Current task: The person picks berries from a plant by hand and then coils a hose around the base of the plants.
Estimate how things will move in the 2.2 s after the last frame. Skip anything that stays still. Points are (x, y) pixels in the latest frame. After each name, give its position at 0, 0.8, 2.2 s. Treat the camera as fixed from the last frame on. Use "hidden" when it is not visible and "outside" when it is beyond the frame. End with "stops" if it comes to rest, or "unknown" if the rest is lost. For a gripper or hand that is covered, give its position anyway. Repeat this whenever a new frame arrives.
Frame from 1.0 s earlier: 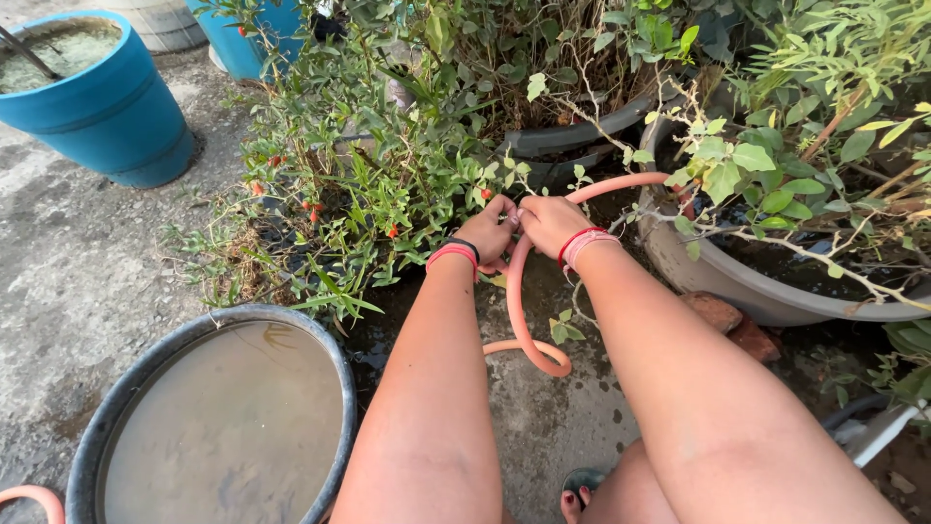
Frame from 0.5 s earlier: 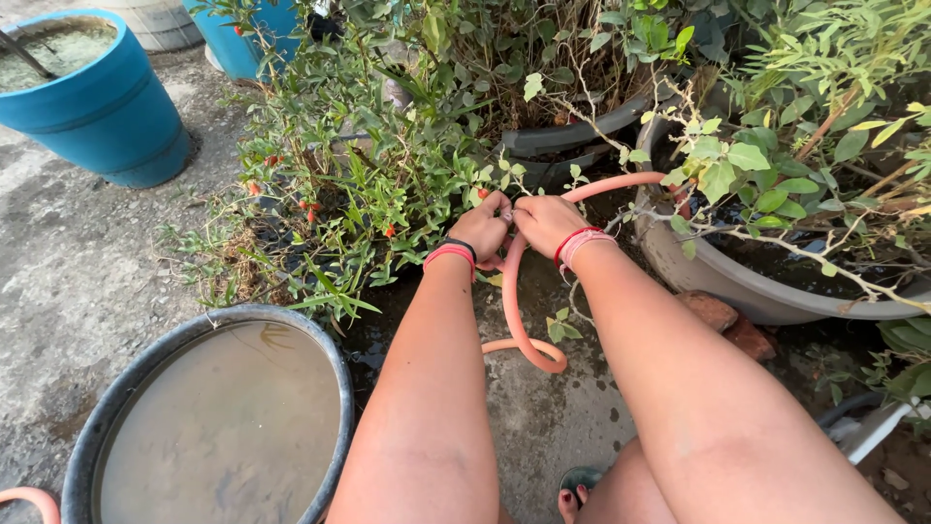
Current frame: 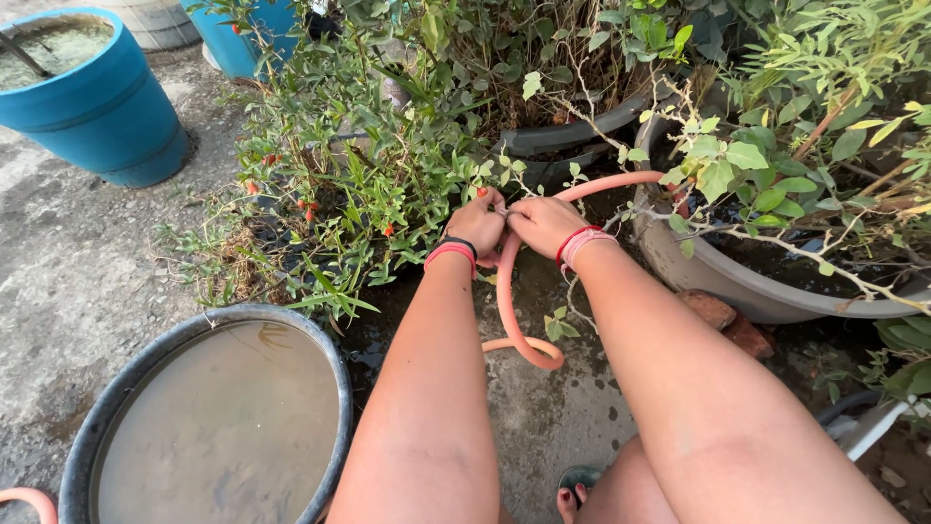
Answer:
orange garden hose: (505, 277) (510, 276) (534, 274)

